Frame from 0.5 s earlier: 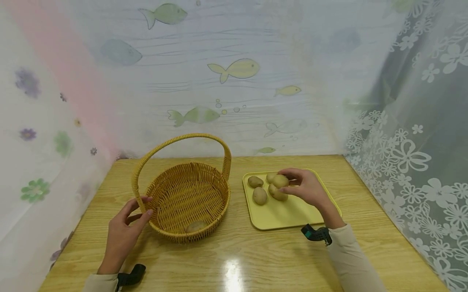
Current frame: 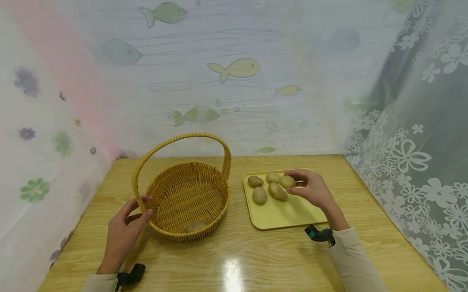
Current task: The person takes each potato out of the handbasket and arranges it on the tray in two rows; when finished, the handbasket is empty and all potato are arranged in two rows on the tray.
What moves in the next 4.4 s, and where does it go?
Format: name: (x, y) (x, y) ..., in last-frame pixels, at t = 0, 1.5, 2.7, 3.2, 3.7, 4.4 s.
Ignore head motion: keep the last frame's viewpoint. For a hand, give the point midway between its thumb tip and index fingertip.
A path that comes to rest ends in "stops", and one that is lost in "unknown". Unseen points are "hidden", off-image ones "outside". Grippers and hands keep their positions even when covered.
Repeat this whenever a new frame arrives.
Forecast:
small round potato: (287, 182) (295, 188) (295, 192) stops
right hand: (284, 181) (292, 187) (292, 191) (291, 190) (281, 181) (255, 179)

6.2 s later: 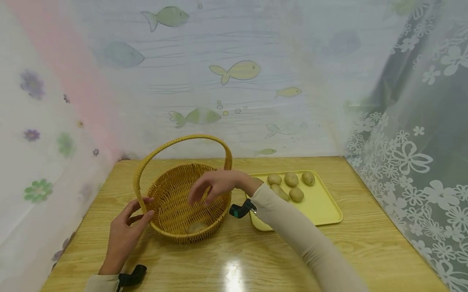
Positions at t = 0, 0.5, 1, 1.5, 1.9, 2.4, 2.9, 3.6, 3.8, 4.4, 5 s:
oval potato: (197, 229) (197, 229) (197, 229) (196, 227) (196, 224) (195, 218) (193, 215) (193, 204) (194, 199) (204, 192) (212, 190)
right hand: (194, 205) (186, 213) (188, 222) (193, 228) (192, 222) (191, 220) (188, 215) (190, 204) (191, 200) (200, 193) (208, 191)

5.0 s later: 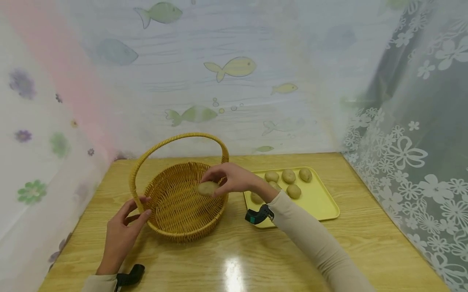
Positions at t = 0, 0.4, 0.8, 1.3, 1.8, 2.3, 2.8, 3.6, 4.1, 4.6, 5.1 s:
oval potato: (208, 188) (215, 185) (224, 182) (241, 182) (253, 179) (266, 176) (274, 177) (290, 177) (299, 177) (304, 181) (306, 186)
right hand: (204, 189) (211, 186) (221, 183) (237, 183) (250, 180) (262, 177) (271, 177) (289, 177) (297, 176) (301, 179) (303, 183)

